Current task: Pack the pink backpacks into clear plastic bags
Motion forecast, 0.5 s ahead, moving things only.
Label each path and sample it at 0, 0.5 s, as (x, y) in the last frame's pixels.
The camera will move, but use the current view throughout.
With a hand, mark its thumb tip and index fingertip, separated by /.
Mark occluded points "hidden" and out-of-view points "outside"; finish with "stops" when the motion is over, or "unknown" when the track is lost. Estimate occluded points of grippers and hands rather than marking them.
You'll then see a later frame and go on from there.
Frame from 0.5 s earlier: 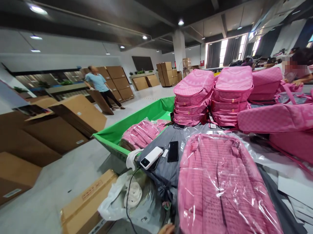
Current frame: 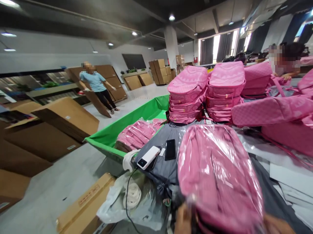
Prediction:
pink backpack: (219, 177) (211, 145)
clear plastic bag: (219, 179) (212, 160)
left hand: (190, 187)/(189, 184) (219, 211)/(220, 203)
right hand: (245, 196)/(242, 193) (269, 209)/(268, 206)

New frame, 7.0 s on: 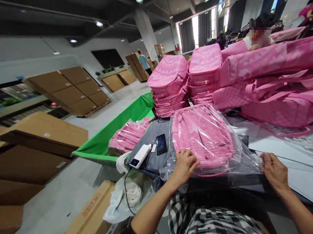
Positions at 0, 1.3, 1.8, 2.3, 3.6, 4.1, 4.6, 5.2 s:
clear plastic bag: (208, 143) (202, 142) (202, 141) (203, 142) (200, 139) (202, 141) (201, 142) (203, 144)
left hand: (199, 160)/(196, 163) (199, 157)/(195, 165) (200, 158)/(195, 165) (200, 158)/(195, 166) (186, 159)/(184, 160) stops
right hand: (261, 152)/(259, 158) outside outside outside (218, 169)/(211, 153) unknown

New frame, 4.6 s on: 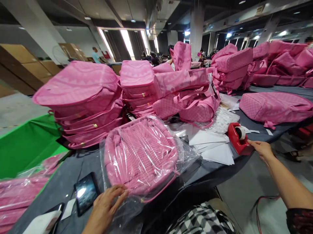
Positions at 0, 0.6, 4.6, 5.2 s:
pink backpack: (141, 156) (154, 151) outside outside
clear plastic bag: (145, 161) (160, 156) outside outside
pink backpack: (181, 81) (181, 81) (155, 164) (151, 159)
left hand: (128, 193)/(127, 196) (128, 190)/(130, 194) (103, 181)/(92, 181) (83, 146)/(87, 144)
right hand: (246, 138)/(249, 143) (204, 153)/(210, 161) (170, 137)/(168, 137) (99, 145)/(88, 147)

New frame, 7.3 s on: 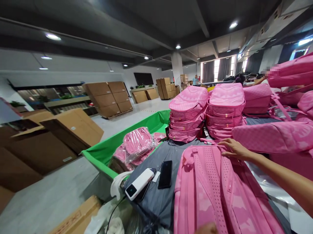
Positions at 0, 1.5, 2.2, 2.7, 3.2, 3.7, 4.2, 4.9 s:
pink backpack: (218, 192) (229, 215) (223, 198) (223, 214) (222, 209) (221, 206) (220, 218) (219, 202)
left hand: outside/(227, 226) (228, 177)/(214, 157) (221, 171)/(218, 161) (215, 171)/(219, 170) outside/(230, 232) (223, 221)/(220, 196) (230, 204)/(221, 179) (232, 207)/(223, 181)
right hand: (220, 153)/(218, 145) (220, 162)/(219, 158) (224, 154)/(220, 148) (217, 199)/(208, 190) (219, 233)/(212, 228) outside (229, 182)/(224, 180) unknown

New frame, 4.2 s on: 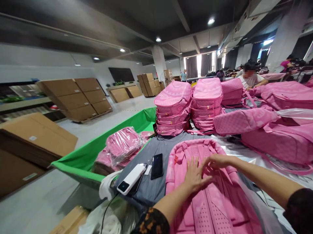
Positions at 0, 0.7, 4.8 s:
pink backpack: (205, 189) (204, 177) (211, 188)
left hand: (212, 176)/(205, 160) (214, 178)/(207, 161) (168, 166)/(166, 166)

